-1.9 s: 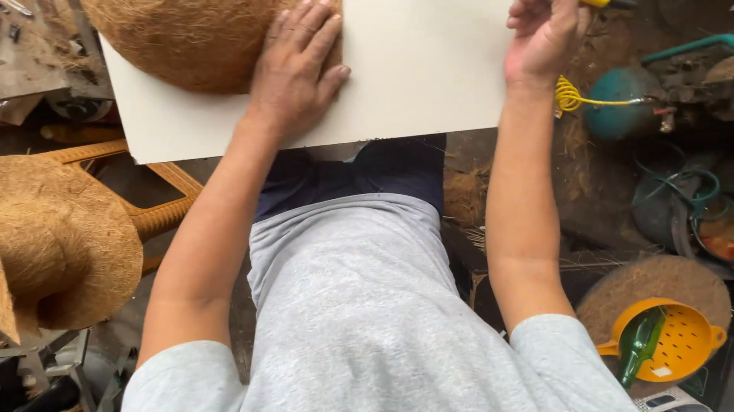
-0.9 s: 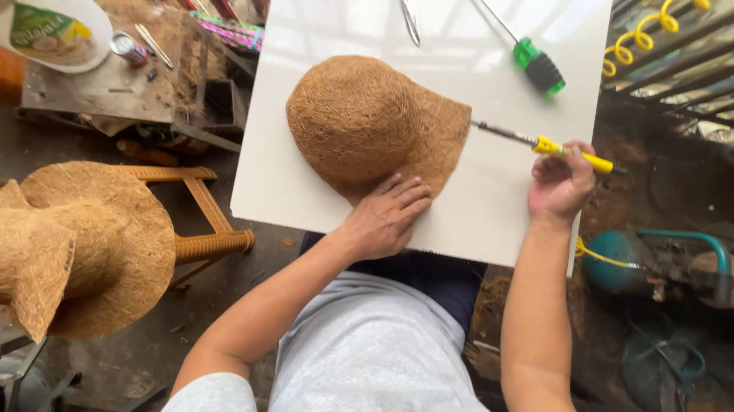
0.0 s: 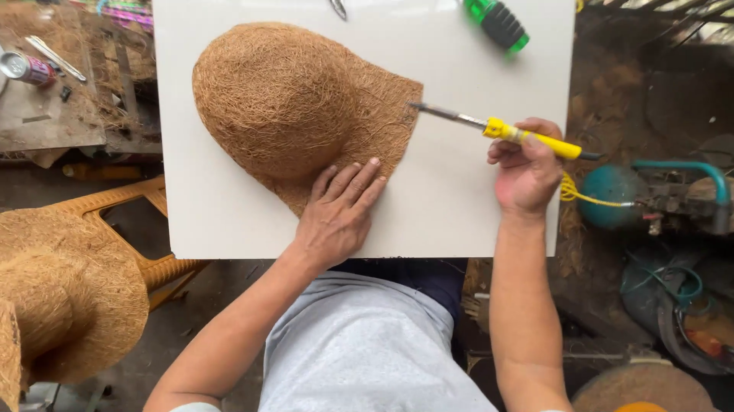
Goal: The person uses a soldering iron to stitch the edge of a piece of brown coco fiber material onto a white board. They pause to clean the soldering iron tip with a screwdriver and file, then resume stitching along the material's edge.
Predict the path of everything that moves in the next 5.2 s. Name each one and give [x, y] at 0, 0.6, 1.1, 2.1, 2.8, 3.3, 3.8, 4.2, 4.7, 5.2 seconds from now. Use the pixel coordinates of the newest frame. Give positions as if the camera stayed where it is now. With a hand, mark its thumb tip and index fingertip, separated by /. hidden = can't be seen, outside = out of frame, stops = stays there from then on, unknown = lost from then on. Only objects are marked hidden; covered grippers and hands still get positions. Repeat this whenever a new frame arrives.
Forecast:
yellow-handled soldering iron: [498, 128] [508, 116] [501, 122] [501, 120] [521, 117] [532, 125] [514, 105] [482, 47] [469, 49] [478, 81]
green and black screwdriver: [482, 9] [482, 9] [482, 9] [482, 9] [482, 9] [482, 9] [482, 9] [482, 9] outside [639, 64]
left hand: [368, 207]/[385, 179] [378, 167]/[398, 138] [376, 167]/[402, 137] [406, 169]/[415, 142] [470, 143]/[469, 124] [471, 159]/[472, 139] [512, 123]/[522, 120] [497, 59]/[507, 56] [461, 57]/[481, 60] [480, 85]/[475, 97]
right hand: [528, 137]/[525, 123] [530, 113]/[535, 110] [526, 116]/[530, 116] [525, 113]/[530, 115] [552, 124]/[552, 122] [562, 132]/[555, 125] [530, 130]/[552, 119] [465, 170]/[492, 132] [493, 38]/outside [642, 118]/[657, 99]

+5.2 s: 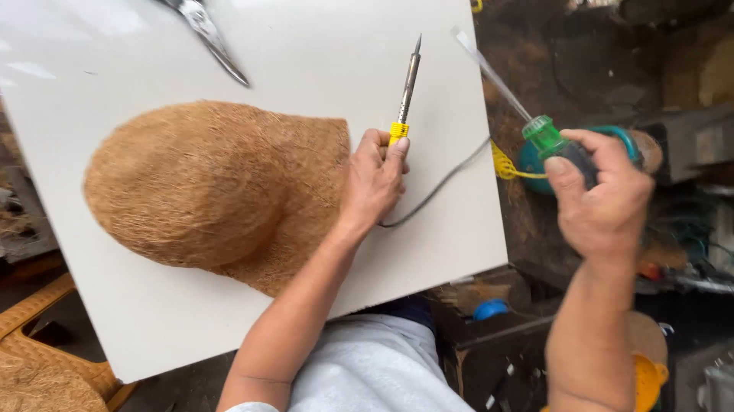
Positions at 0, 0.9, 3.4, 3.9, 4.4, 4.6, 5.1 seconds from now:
yellow-handled soldering iron: [399, 132] [396, 145] [389, 142] [387, 138] [389, 147] [402, 151] [400, 154]
green and black screwdriver: [541, 134] [549, 92] hidden [589, 63] [589, 97] [561, 109] [538, 104]
left hand: [402, 137]/[400, 145] [397, 149]/[383, 168] [386, 150]/[384, 157] [389, 144]/[379, 162] [397, 150]/[389, 167] [399, 151]/[406, 173] [394, 152]/[405, 175]
right hand: [557, 156]/[565, 130] [571, 95]/[576, 83] unknown

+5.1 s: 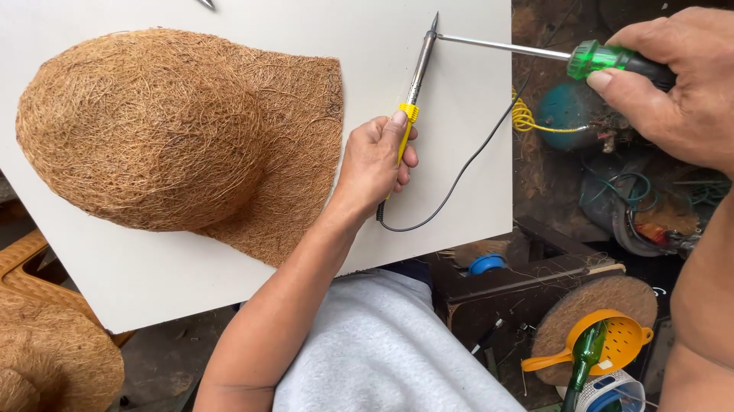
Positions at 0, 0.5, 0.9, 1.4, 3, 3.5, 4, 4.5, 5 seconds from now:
yellow-handled soldering iron: [408, 113] [409, 112] [410, 112] [408, 112] [407, 123] [410, 123] [369, 93] [350, 133] [398, 175]
green and black screwdriver: [587, 59] [584, 59] [586, 60] [584, 52] hidden [630, 28] [552, 28] [347, 26] [293, 361]
left hand: [401, 112]/[412, 139] [403, 111]/[414, 139] [404, 111]/[414, 139] [402, 111]/[414, 139] [398, 124]/[418, 146] [402, 124]/[418, 148] [366, 104]/[391, 114] [362, 159]/[359, 131] [419, 202]/[409, 170]

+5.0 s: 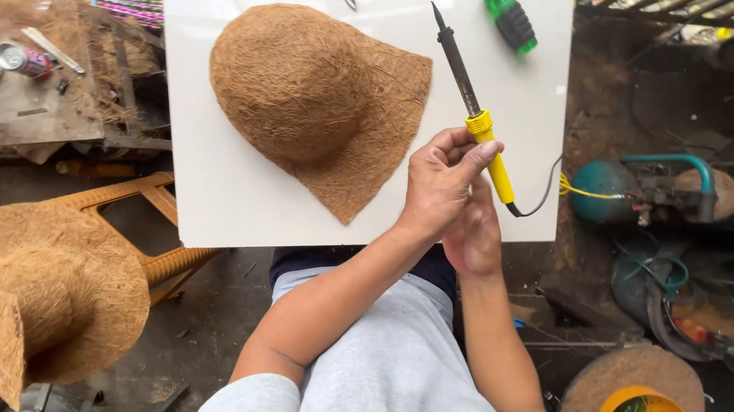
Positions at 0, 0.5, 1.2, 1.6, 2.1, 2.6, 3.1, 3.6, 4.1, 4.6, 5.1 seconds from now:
yellow-handled soldering iron: [479, 125] [508, 133] [516, 130] [479, 149] [477, 146] stops
brown coco fiber cap: [315, 101] [315, 101] [283, 115] [281, 123] stops
left hand: [496, 142]/[487, 127] [521, 157]/[503, 145] [384, 200]/[380, 158] [372, 188]/[377, 160] stops
right hand: [467, 212]/[445, 188] [533, 169]/[531, 136] [529, 126]/[536, 126] [493, 150]/[493, 143] [492, 148]/[494, 140] [491, 143]/[493, 140] [484, 142]/[493, 142] stops

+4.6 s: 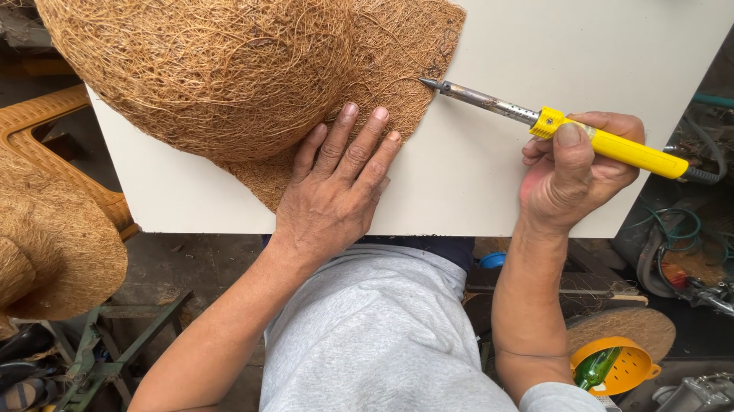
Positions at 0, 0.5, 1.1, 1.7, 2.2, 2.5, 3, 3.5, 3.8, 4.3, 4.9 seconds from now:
yellow-handled soldering iron: [548, 124] [547, 124] [547, 124] [547, 128] [546, 130] [544, 131] [543, 130] [576, 110] [579, 100] [565, 94] [564, 95]
left hand: [382, 169]/[397, 133] [381, 169]/[398, 133] [381, 170]/[397, 132] [381, 168]/[397, 133] [379, 168]/[396, 131] [378, 166]/[398, 130] [376, 164]/[397, 129] [430, 197]/[408, 126] [407, 168]/[428, 125] [397, 166]/[428, 122] unknown
right hand: [571, 125]/[580, 126] [571, 128]/[580, 128] [572, 127]/[579, 130] [570, 132]/[582, 136] [569, 133]/[580, 139] [568, 134]/[576, 142] [569, 133]/[575, 140] [606, 114]/[607, 105] [605, 102]/[610, 96] [588, 98]/[600, 91] [591, 94]/[610, 92]

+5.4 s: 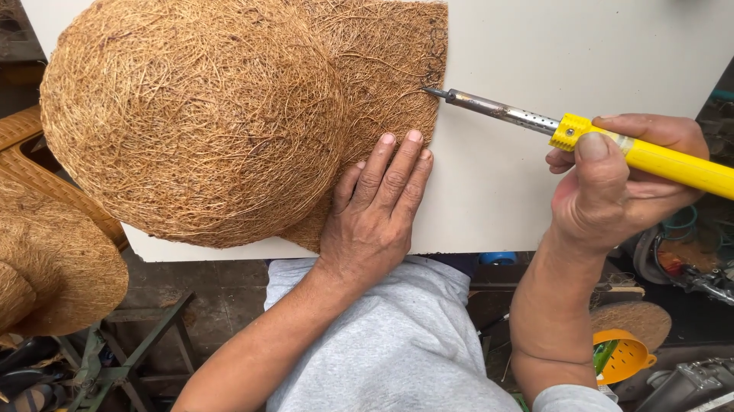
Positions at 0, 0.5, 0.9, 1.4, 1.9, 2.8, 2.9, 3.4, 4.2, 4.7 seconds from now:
yellow-handled soldering iron: [569, 133] [569, 133] [568, 133] [569, 134] [569, 135] [569, 134] [569, 132] [571, 132] [575, 137] [569, 148]
right hand: [596, 137]/[620, 128] [595, 135]/[617, 128] [597, 136]/[617, 128] [595, 137]/[615, 129] [596, 137]/[614, 129] [594, 139]/[607, 133] [596, 138]/[609, 132] [598, 135]/[607, 131] [604, 145]/[612, 137] [593, 154]/[605, 149]

